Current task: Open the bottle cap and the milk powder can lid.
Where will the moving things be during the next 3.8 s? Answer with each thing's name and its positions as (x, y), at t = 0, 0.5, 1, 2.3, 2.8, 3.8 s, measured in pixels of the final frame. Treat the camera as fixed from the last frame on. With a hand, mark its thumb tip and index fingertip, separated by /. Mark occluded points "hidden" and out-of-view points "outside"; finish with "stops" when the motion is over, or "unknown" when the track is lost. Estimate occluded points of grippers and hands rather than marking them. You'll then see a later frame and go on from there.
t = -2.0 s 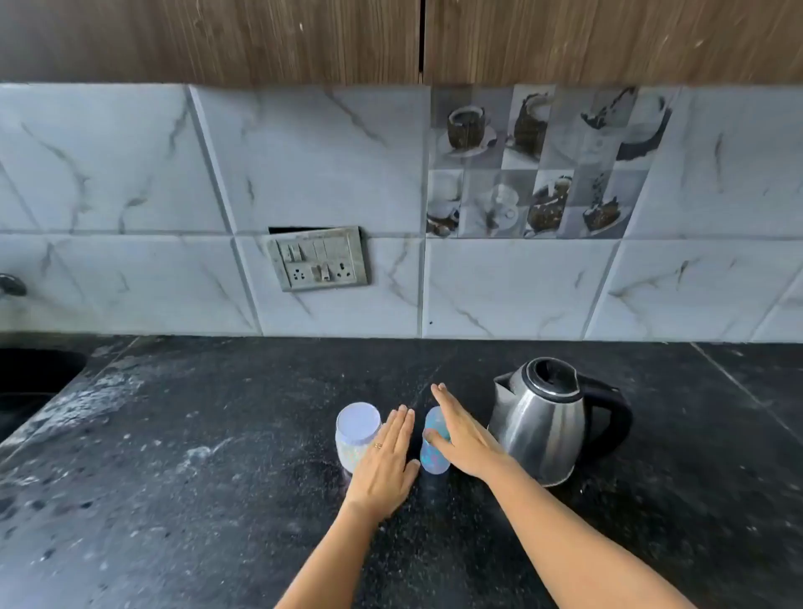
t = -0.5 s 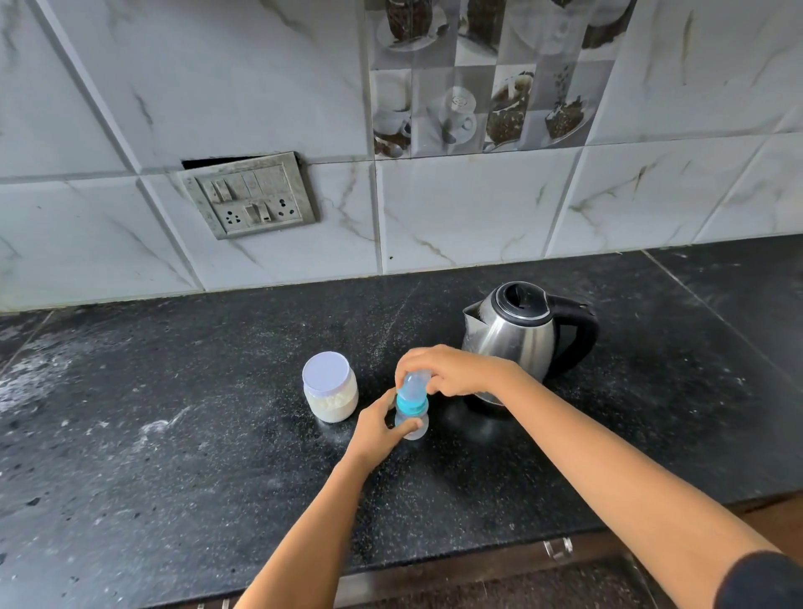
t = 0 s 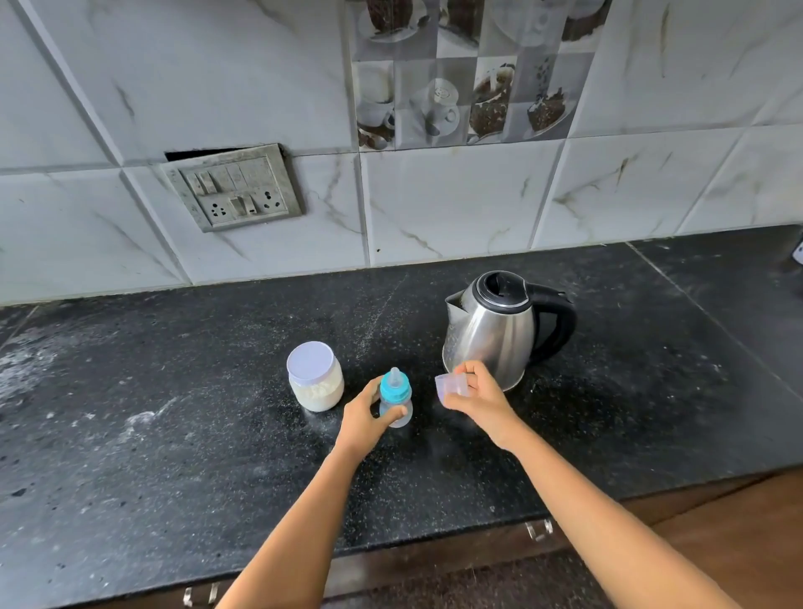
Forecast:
clear bottle cap: (450, 388) (445, 431) stops
teal bottle ring with nipple: (395, 388) (395, 388) (401, 395) (378, 393) (377, 396) (443, 422)
right hand: (441, 402)/(450, 377) (438, 459)/(451, 398) (392, 409)/(397, 378) (396, 410)/(377, 370) (395, 406)/(381, 380) (447, 437)/(435, 406)

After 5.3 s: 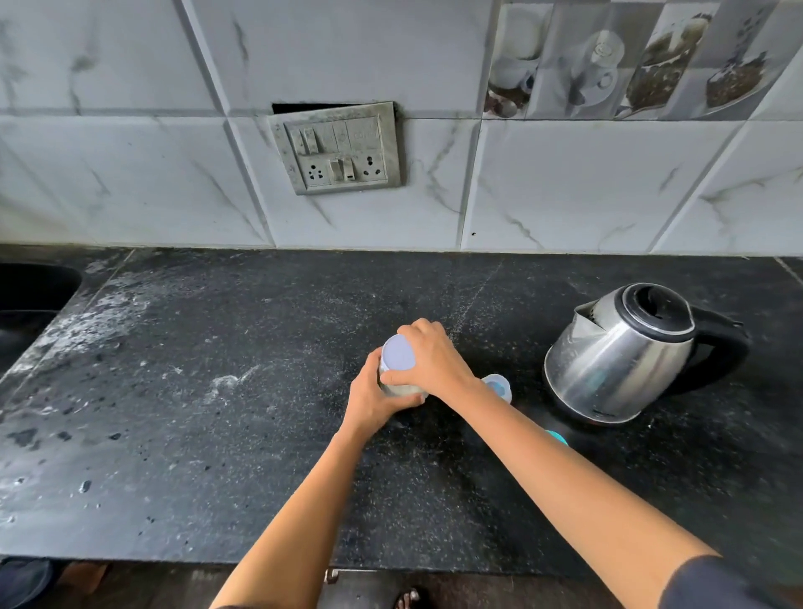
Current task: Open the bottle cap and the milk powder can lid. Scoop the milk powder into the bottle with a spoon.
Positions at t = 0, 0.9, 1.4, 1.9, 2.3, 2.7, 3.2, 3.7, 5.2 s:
lavender jar lid: (400, 353) (407, 355) (408, 360) (462, 320) (468, 354) (469, 362) stops
small mint measuring spoon: hidden hidden hidden (419, 364) (419, 364) (419, 364) (406, 355) (404, 363) (410, 347)
right hand: (382, 372)/(399, 329) (402, 382)/(398, 333) (419, 377)/(389, 345) (459, 343)/(467, 306) (476, 380)/(477, 334) (425, 343)/(425, 343) (427, 336)/(422, 328) (408, 353)/(416, 364) (426, 328)/(425, 340)

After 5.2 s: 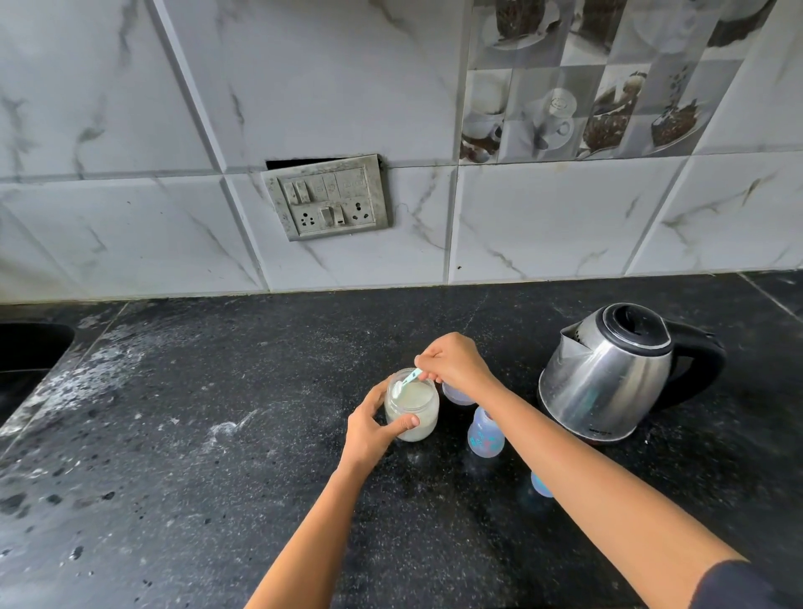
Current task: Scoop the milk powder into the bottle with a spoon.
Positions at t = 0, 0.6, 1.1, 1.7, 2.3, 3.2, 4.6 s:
small mint measuring spoon: (408, 379) (405, 377) (428, 373) (497, 381) (515, 401) (520, 414) (515, 417)
left hand: (421, 418)/(402, 379) (421, 418)/(402, 378) (421, 419)/(404, 379) (470, 422)/(426, 360) (507, 453)/(488, 407) (504, 445)/(496, 408) (499, 455)/(489, 416)
right hand: (422, 360)/(422, 371) (417, 358)/(416, 365) (450, 361)/(447, 361) (526, 373)/(520, 371) (543, 394)/(537, 392) (542, 395)/(537, 397) (537, 402)/(532, 397)

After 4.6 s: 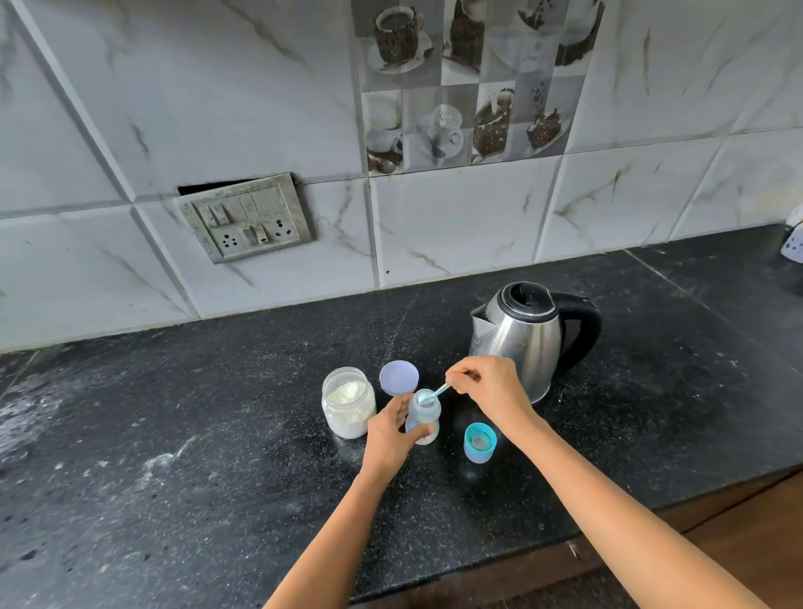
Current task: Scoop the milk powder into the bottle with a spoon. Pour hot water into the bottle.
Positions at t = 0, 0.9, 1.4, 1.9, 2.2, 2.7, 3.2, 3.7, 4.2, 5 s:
baby bottle: (423, 416) (420, 418) (420, 418) (420, 418) (420, 418) (426, 410) (425, 409) (438, 392) (434, 393) (429, 395)
small mint measuring spoon: (437, 393) (361, 368) (340, 390) (352, 392) stops
left hand: (431, 432)/(418, 398) (354, 408)/(316, 385) (347, 413)/(325, 384) (385, 404)/(351, 374) (439, 425)/(400, 385) (447, 421)/(439, 397) (448, 416)/(428, 393) (460, 398)/(442, 373) (456, 402)/(441, 373) (455, 407)/(431, 376)
right hand: (452, 376)/(449, 373) (381, 353)/(377, 356) (344, 383)/(344, 373) (414, 328)/(415, 333) (484, 312)/(482, 315) (578, 291)/(577, 298) (563, 310)/(579, 329) (561, 296)/(585, 312) (520, 304)/(548, 305) (502, 305)/(542, 296)

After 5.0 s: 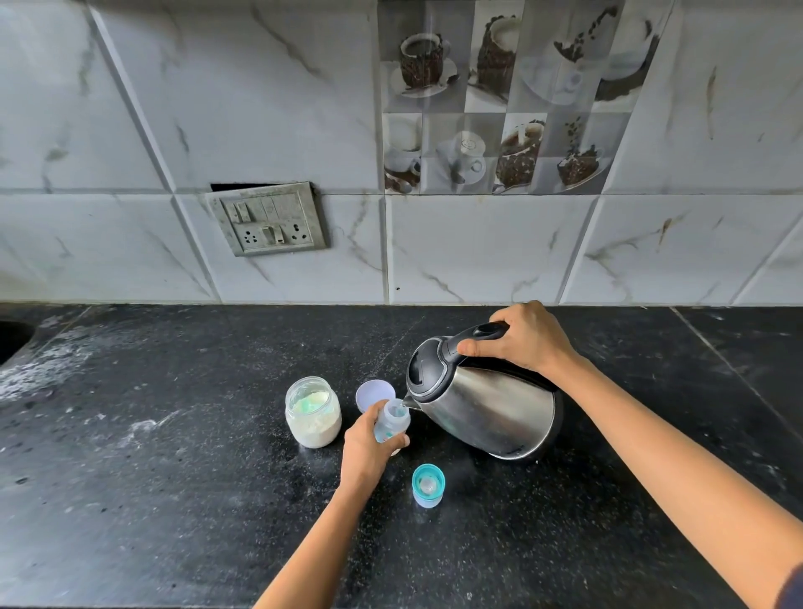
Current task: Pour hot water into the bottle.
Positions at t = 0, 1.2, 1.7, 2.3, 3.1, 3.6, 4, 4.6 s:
right hand: (457, 349)/(509, 347) (459, 342)/(510, 336) (457, 340)/(508, 333) (453, 343)/(505, 334) (449, 341)/(506, 331) (450, 343)/(499, 336) (466, 350)/(512, 353) (537, 338)/(548, 361)

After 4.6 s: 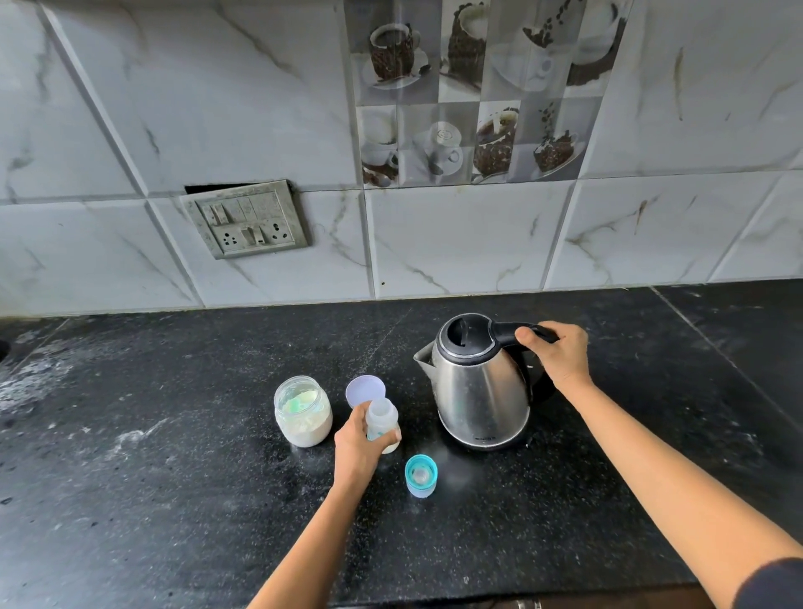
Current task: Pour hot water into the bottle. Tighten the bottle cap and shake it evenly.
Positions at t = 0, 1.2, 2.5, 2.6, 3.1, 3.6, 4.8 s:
teal bottle ring with nipple: (422, 472) (421, 473) (388, 404) (379, 405) (371, 412) stops
baby bottle: (383, 423) (376, 431) (373, 430) (373, 431) stops
left hand: (400, 438)/(380, 409) (387, 460)/(358, 425) (380, 448)/(358, 416) (385, 446)/(369, 410) (385, 444)/(376, 412) stops
right hand: (519, 324)/(531, 346) (416, 500)/(424, 452) (386, 426)/(382, 386) (381, 427)/(374, 389) (373, 431)/(369, 402) (373, 429)/(365, 400) (369, 430)/(373, 399)

